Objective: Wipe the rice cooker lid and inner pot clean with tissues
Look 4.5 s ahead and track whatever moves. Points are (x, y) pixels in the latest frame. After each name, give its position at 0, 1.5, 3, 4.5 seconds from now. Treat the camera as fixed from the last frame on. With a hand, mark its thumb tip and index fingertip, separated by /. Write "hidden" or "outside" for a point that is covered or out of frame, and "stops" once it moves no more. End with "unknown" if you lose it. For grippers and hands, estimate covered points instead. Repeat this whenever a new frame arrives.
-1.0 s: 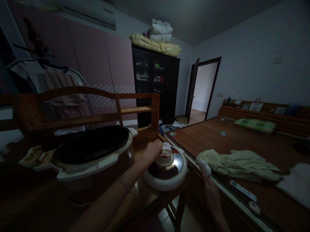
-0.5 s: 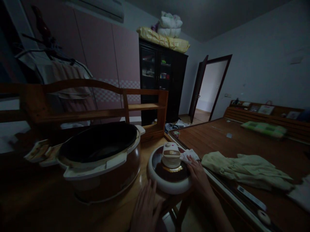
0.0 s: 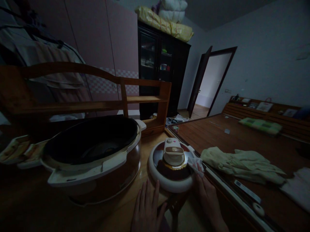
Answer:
white tissue: (196, 164) (146, 169) (194, 191) (191, 184)
left hand: (161, 200)/(159, 183) (160, 203)/(153, 187) (161, 201)/(160, 182) (160, 202)/(161, 183)
right hand: (198, 177)/(195, 166) (150, 185)/(146, 178) (201, 202)/(192, 189) (190, 204)/(190, 186)

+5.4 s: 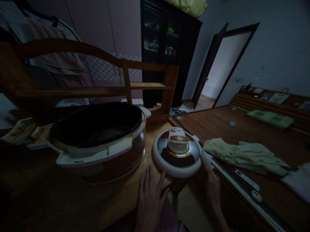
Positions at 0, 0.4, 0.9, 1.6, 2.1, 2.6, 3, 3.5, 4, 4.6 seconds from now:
white tissue: (207, 160) (206, 166) (204, 173) (197, 183) (184, 188) (181, 180) (221, 165) (192, 156) (191, 157) (191, 161)
right hand: (207, 169)/(201, 164) (209, 174)/(203, 169) (206, 181)/(200, 174) (200, 193)/(196, 181) (188, 201)/(182, 193) (186, 197)/(182, 189) (226, 181)/(220, 167) (185, 172)/(189, 154) (192, 160)/(191, 148) (197, 159)/(197, 158)

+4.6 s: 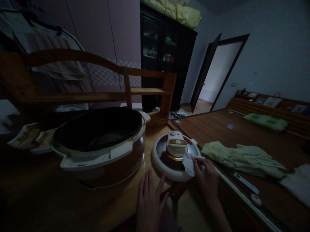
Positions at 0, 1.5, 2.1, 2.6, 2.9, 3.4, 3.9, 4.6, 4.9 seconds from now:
white tissue: (190, 164) (196, 160) (195, 159) (199, 160) (200, 160) (202, 164) (202, 166) stops
right hand: (195, 162)/(196, 161) (199, 165)/(204, 154) (193, 166)/(198, 153) (203, 158)/(203, 152) (202, 161)/(202, 153) (207, 162)/(206, 155) (208, 162)/(205, 156) (206, 163)/(206, 157) (209, 162)/(205, 155)

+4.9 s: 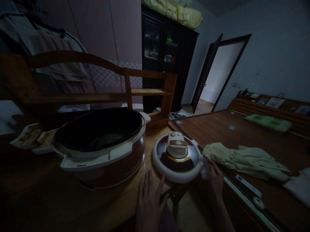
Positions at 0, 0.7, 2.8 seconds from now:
white tissue: (205, 167) (201, 157) (199, 155)
right hand: (209, 164)/(205, 157) (200, 163)/(199, 154) (203, 164)/(199, 153)

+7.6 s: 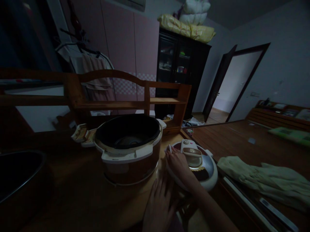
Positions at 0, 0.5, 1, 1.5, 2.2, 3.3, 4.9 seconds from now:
white tissue: (170, 150) (167, 162) (171, 150) (165, 171) (187, 198) (202, 158) (180, 164)
left hand: (174, 199)/(174, 180) (175, 199)/(173, 181) (176, 200)/(171, 186) (178, 200)/(173, 182) stops
right hand: (168, 154)/(166, 152) (167, 170)/(163, 162) (169, 157)/(167, 152) (166, 179)/(164, 179) (196, 205)/(183, 196) (202, 158)/(197, 157) (185, 169)/(179, 162)

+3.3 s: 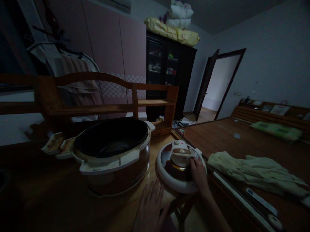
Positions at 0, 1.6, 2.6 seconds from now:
white tissue: (191, 158) (170, 166) hidden
right hand: (191, 158)/(187, 157) (175, 171)/(168, 164) unknown

